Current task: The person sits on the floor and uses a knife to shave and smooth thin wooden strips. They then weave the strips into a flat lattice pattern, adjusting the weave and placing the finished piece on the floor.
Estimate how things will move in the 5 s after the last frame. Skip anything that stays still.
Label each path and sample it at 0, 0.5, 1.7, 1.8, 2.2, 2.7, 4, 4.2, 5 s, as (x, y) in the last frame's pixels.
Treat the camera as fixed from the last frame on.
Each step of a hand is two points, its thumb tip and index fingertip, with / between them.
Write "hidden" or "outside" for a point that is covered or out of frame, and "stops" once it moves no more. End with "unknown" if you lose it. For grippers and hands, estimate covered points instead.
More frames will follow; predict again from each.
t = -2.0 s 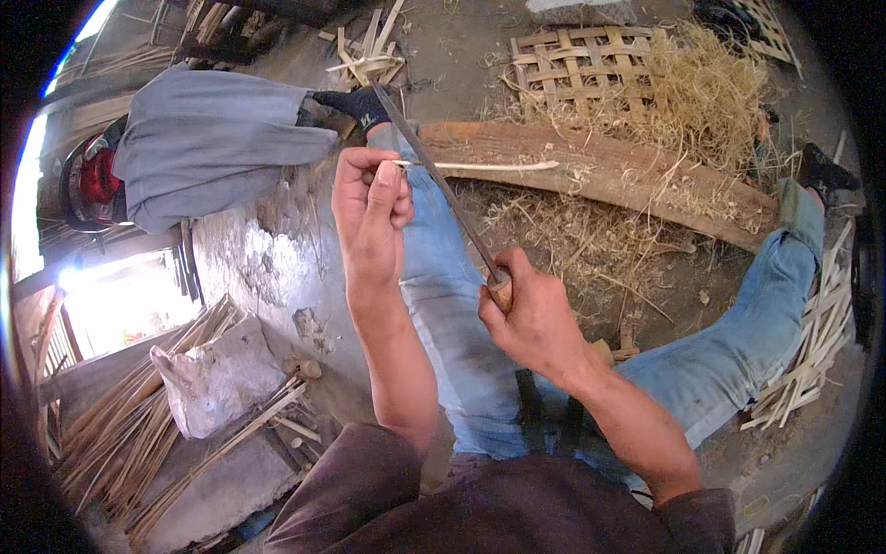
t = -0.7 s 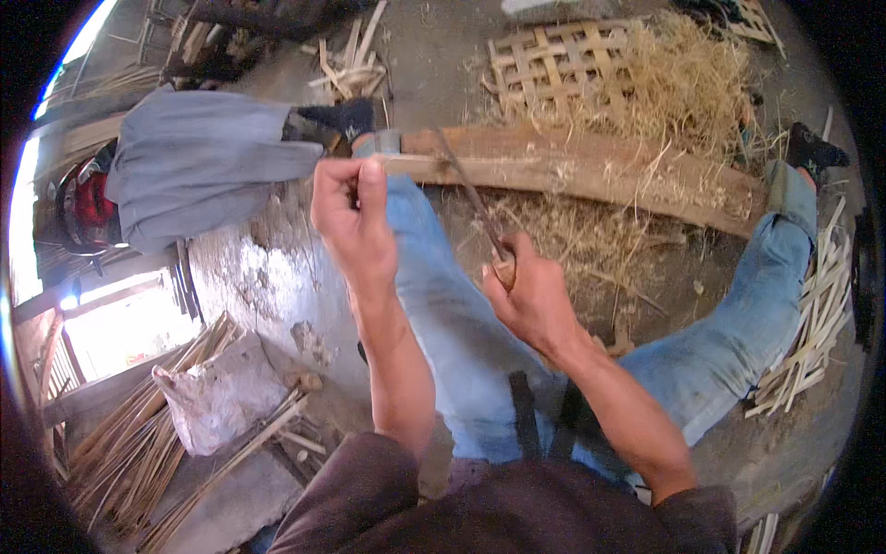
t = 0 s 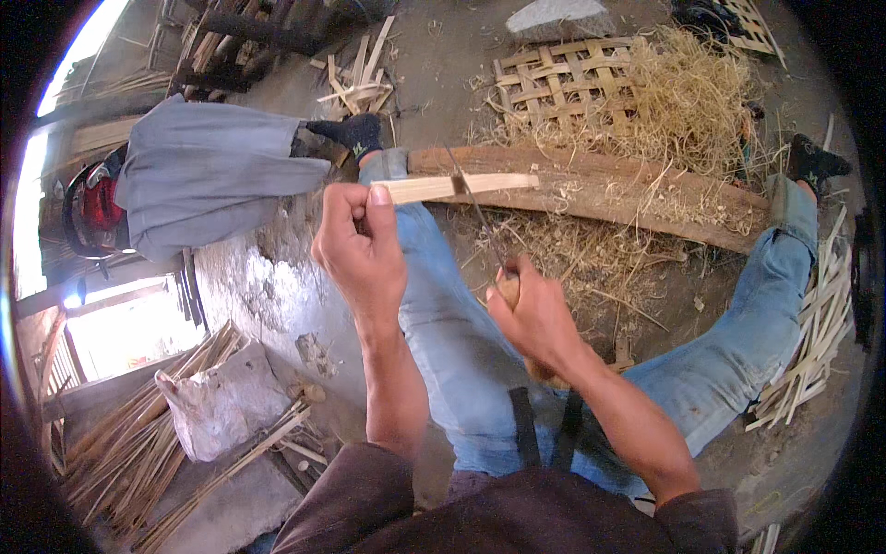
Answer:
long knife with wooden handle: (486, 226) (553, 233) (553, 119) (558, 117) (559, 112) (513, 132) (523, 162) (557, 185) (516, 239)
thin pale wooden strip: (454, 186) (464, 183) (497, 158) (500, 150) (503, 142) (466, 191) (461, 221) (442, 244) (421, 218)
left hand: (379, 182)/(374, 207) (388, 182)/(383, 206) (468, 173)/(448, 173) (461, 173)/(448, 177) (475, 238)/(460, 217) (445, 205)/(442, 199) (384, 260)/(363, 192) (308, 272)/(345, 222) (269, 280)/(327, 224)
right hand: (488, 298)/(505, 274) (530, 264)/(541, 250) (506, 173)/(526, 158) (508, 165)/(527, 154) (513, 158)/(532, 149) (486, 189)/(505, 170) (483, 219)/(500, 198) (517, 251)/(533, 228) (532, 302)/(545, 277)

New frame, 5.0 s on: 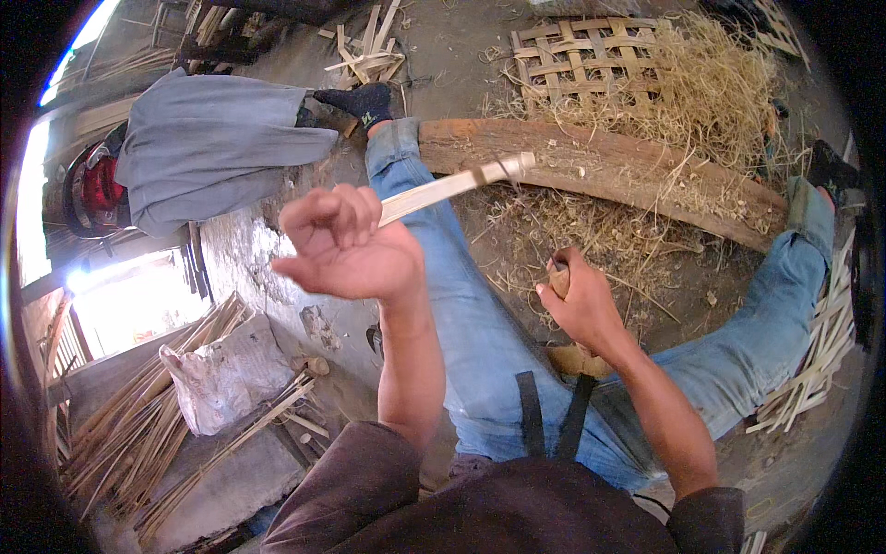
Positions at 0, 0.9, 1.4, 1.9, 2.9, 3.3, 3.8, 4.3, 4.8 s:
long knife with wooden handle: (529, 219) (466, 237) (491, 204) (466, 212) (512, 194) (554, 192) (528, 187) (533, 189) (553, 192)
thin pale wooden strip: (429, 194) (451, 197) (454, 194) (467, 179) (472, 158) (472, 160) (461, 168) (453, 169) (445, 171)
left hand: (263, 261)/(326, 200) (291, 233)/(354, 196) (294, 214)/(345, 198) (327, 181)/(365, 173) (322, 183)/(386, 148) (318, 198)/(384, 157) (314, 189)/(364, 174) (300, 189)/(348, 176) (298, 189)/(351, 168)
right hand: (542, 286)/(557, 261) (477, 295)/(487, 270) (504, 266)/(518, 246) (501, 263)/(518, 249) (535, 249)/(551, 244) (556, 247)/(567, 248) (524, 243)/(540, 242) (551, 242)/(563, 232) (563, 249)/(576, 239)

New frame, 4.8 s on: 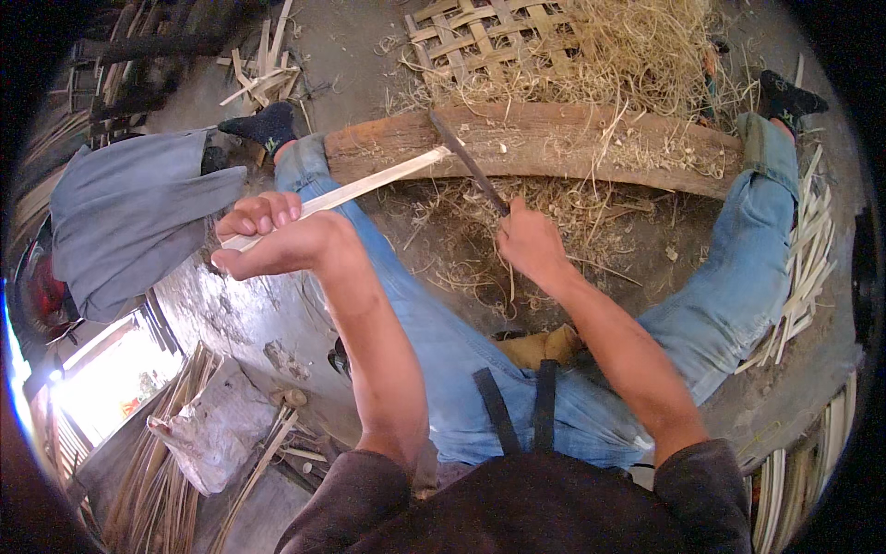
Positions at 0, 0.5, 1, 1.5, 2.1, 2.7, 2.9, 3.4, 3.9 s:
long knife with wooden handle: (478, 175) (482, 173) (489, 196) (495, 183) (338, 249) (395, 223) (408, 195) (448, 176) (485, 183)
thin pale wooden strip: (343, 194) (354, 213) (380, 219) (349, 219) (340, 206) (343, 213) (341, 207) (348, 210) (341, 209)
left hand: (199, 262)/(246, 221) (214, 269)/(248, 239) (228, 280)/(271, 246) (219, 281)/(248, 242) (251, 240)/(244, 222) (259, 253)/(254, 239) (253, 251)/(250, 233) (260, 258)/(254, 240) (257, 253)/(248, 231)
right hand: (500, 233)/(513, 219) (491, 229)/(516, 213) (510, 247)/(520, 231) (516, 242)/(529, 225) (387, 318)/(405, 285) (439, 281)/(448, 260) (465, 252)/(474, 233) (497, 233)/(506, 214) (514, 235)/(519, 211)

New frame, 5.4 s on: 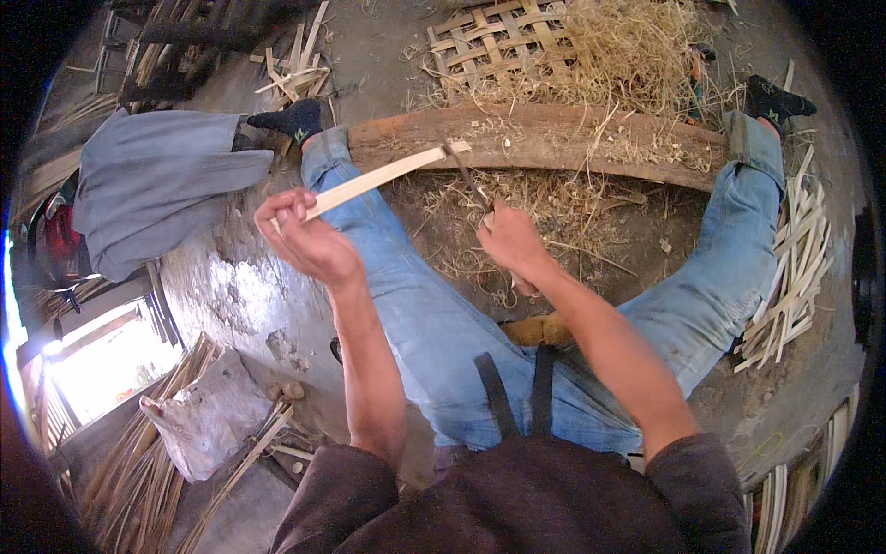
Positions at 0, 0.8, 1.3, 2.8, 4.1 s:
long knife with wooden handle: (471, 180) (441, 183) (413, 215) (517, 156) (552, 209)
thin pale wooden strip: (370, 180) (366, 182) (379, 186) (477, 259) (527, 299)
left hand: (284, 209)/(288, 199) (282, 199)/(287, 182) (265, 245)/(309, 231) (487, 285)/(495, 282) (524, 307)/(533, 329)
right hand: (482, 229)/(491, 220) (464, 230)/(482, 220) (463, 256)/(475, 243) (538, 245)/(557, 217) (632, 250)/(636, 240)

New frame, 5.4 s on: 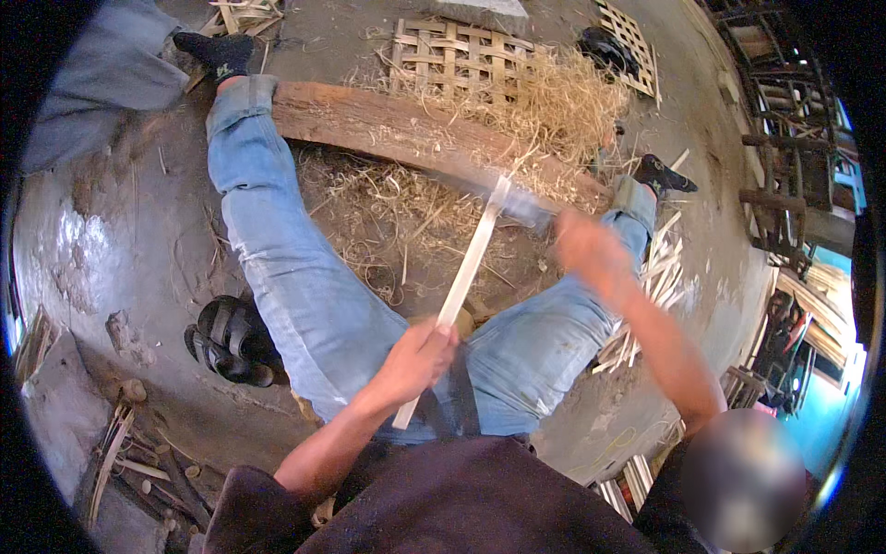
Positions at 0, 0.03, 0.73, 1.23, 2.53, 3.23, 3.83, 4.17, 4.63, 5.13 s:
long knife with wooden handle: (523, 206) (568, 169) (510, 181) (514, 203) (502, 237) (512, 215) (511, 214) (460, 256) (467, 273) (491, 250)
thin pale wooden strip: (454, 301) (459, 304) (439, 347) (428, 355) (429, 352) stops
left hand: (457, 325)/(460, 345) (455, 337)/(458, 356) (455, 320)/(470, 326) (456, 309)/(472, 316) (454, 312)/(470, 323) (449, 309)/(454, 292) (447, 295)/(461, 287) (445, 289)/(463, 296) (442, 295)/(461, 307) (461, 304)/(466, 310)
right hand: (563, 242)/(570, 244) (582, 221)/(590, 226) (483, 239)/(489, 228) (555, 274)/(560, 259) (560, 294)/(564, 277) (558, 274)/(563, 258) (551, 278)/(558, 258) (543, 288)/(548, 274) (546, 296)/(549, 276) (552, 289)/(558, 275)

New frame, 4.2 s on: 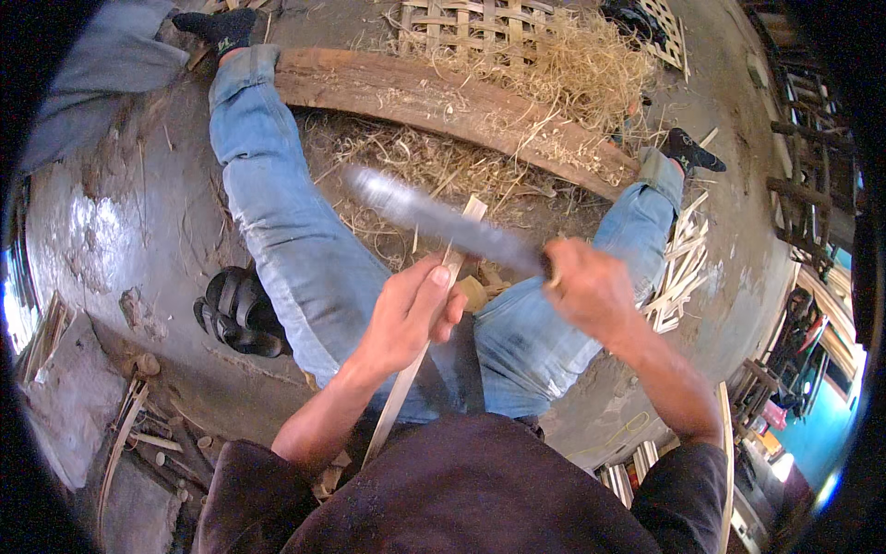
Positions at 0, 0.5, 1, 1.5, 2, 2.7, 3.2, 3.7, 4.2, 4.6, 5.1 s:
long knife with wooden handle: (464, 231) (472, 249) (498, 225) (658, 280) (669, 293) hidden hidden hidden hidden hidden hidden
thin pale wooden strip: (424, 330) (424, 335) (430, 334) (175, 233) hidden outside outside outside (346, 54) outside hidden
woven wooden lattice panel: (493, 37) (493, 37) (493, 37) (493, 37) (493, 37) (493, 37) (493, 37) (493, 37) (497, 44) outside outside
left hand: (442, 269)/(465, 276) (440, 275)/(462, 287) (459, 286)/(468, 291) (177, 247)/(184, 210) unknown
right hand: (554, 267)/(560, 252) (557, 276)/(562, 255) (565, 269)/(571, 254) (662, 274)/(665, 280) (649, 295)/(665, 302) (707, 280)/(728, 263) (635, 116)/(638, 88) (582, 54)/(580, 29) (577, 96)/(584, 81) (579, 92)/(586, 79) outside

